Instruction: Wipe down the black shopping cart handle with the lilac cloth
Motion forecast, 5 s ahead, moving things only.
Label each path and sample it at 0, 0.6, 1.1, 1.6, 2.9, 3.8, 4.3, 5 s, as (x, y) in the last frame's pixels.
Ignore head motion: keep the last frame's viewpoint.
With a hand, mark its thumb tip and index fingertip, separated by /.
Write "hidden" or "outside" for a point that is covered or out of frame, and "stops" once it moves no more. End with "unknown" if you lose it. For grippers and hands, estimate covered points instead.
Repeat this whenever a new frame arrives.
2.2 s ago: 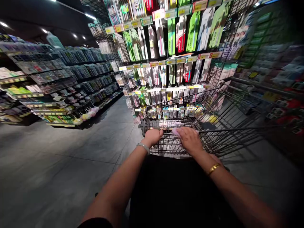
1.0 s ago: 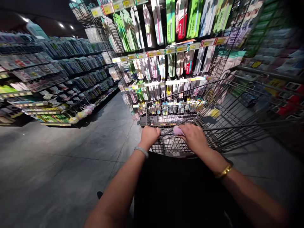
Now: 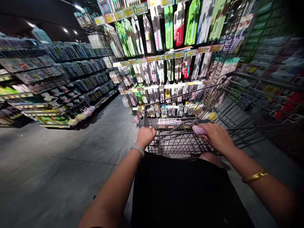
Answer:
lilac cloth: (198, 130) (199, 131) (200, 129) (182, 135) (190, 136) (176, 137) (179, 138) (199, 132)
left hand: (153, 130)/(150, 135) (151, 130)/(149, 134) (161, 129)/(157, 135) (165, 131)/(162, 141) (163, 131)/(161, 139) (161, 131)/(159, 136) stops
right hand: (198, 133)/(196, 127) (197, 134)/(198, 128) (199, 132)/(202, 125) (181, 137)/(183, 130) (184, 129)/(188, 127) (178, 139)/(174, 132) (182, 138)/(177, 130) (202, 135)/(195, 129)

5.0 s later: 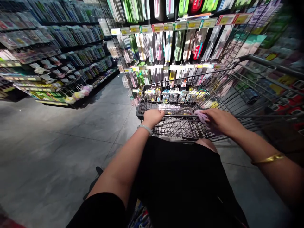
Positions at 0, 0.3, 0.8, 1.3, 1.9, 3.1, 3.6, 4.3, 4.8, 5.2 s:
lilac cloth: (202, 117) (192, 120) (185, 118) (201, 116) (190, 115) (199, 116) (200, 118) (194, 123) (205, 123) (216, 120)
black wire shopping cart: (199, 106) (196, 107) (196, 105) (193, 107) (190, 106) hidden (179, 108) (179, 109) (180, 108) (181, 107)
left hand: (161, 111)/(157, 118) (160, 111)/(156, 118) (158, 109)/(154, 116) (154, 109)/(150, 117) (179, 104)/(169, 113) unknown
right hand: (205, 120)/(198, 114) (194, 120)/(188, 113) (183, 116)/(183, 111) (203, 119)/(203, 111) (192, 116)/(192, 110) (194, 116)/(193, 112) (199, 119)/(197, 114) (194, 123)/(195, 115) (210, 123)/(207, 117) (217, 121)/(215, 114)

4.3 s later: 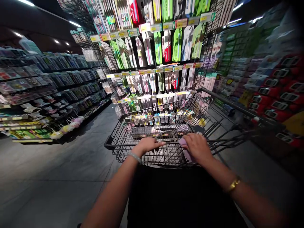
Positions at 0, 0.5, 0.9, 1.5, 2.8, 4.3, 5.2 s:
lilac cloth: (184, 146) (194, 144) (202, 139) (187, 137) (207, 139) (182, 139) (165, 140)
black wire shopping cart: (169, 134) (169, 133) (170, 132) (169, 132) (178, 130) (176, 131) (175, 129)
left hand: (166, 142)/(155, 151) (168, 143)/(162, 145) (180, 140)/(167, 147) (184, 145)/(175, 127) (204, 142)/(206, 139) (182, 144)/(184, 137) (161, 143)/(165, 137)
right hand: (184, 145)/(184, 137) (198, 143)/(194, 138) (203, 141)/(200, 134) (194, 139)/(191, 134) (222, 118)/(223, 118) (191, 128)/(193, 131) (191, 128)/(193, 132)

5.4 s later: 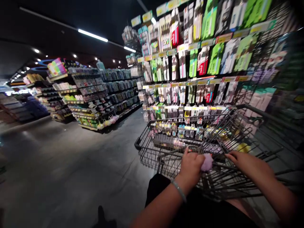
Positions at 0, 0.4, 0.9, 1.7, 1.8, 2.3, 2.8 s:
lilac cloth: (207, 163) (181, 155) (160, 150) (155, 150) (147, 149) (182, 157) (187, 157)
left hand: (201, 165)/(205, 159) (176, 158)/(181, 152) (160, 153)/(162, 148) (149, 152)/(153, 149) (145, 152)/(148, 147) (179, 161)/(183, 155) (183, 165)/(188, 160)

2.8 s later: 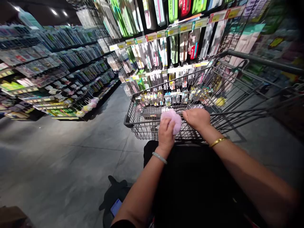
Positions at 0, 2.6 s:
lilac cloth: (172, 120) (170, 136)
black wire shopping cart: (190, 108) (183, 111)
left hand: (169, 128)/(173, 123) (166, 134)/(168, 135)
right hand: (184, 111)/(188, 116) (167, 117)/(174, 123)

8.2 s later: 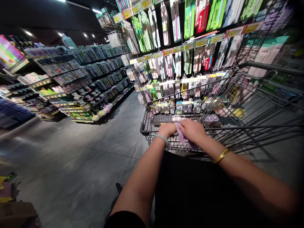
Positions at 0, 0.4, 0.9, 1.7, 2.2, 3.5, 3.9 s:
lilac cloth: (183, 134) (189, 131) (189, 136) (200, 140) (198, 131) (192, 128) (209, 128)
right hand: (181, 125)/(183, 127) (186, 125)/(189, 128) (186, 127)/(185, 127) (186, 125)/(188, 128) (192, 117)/(193, 117) (195, 133)/(188, 128) (215, 134)/(206, 132)

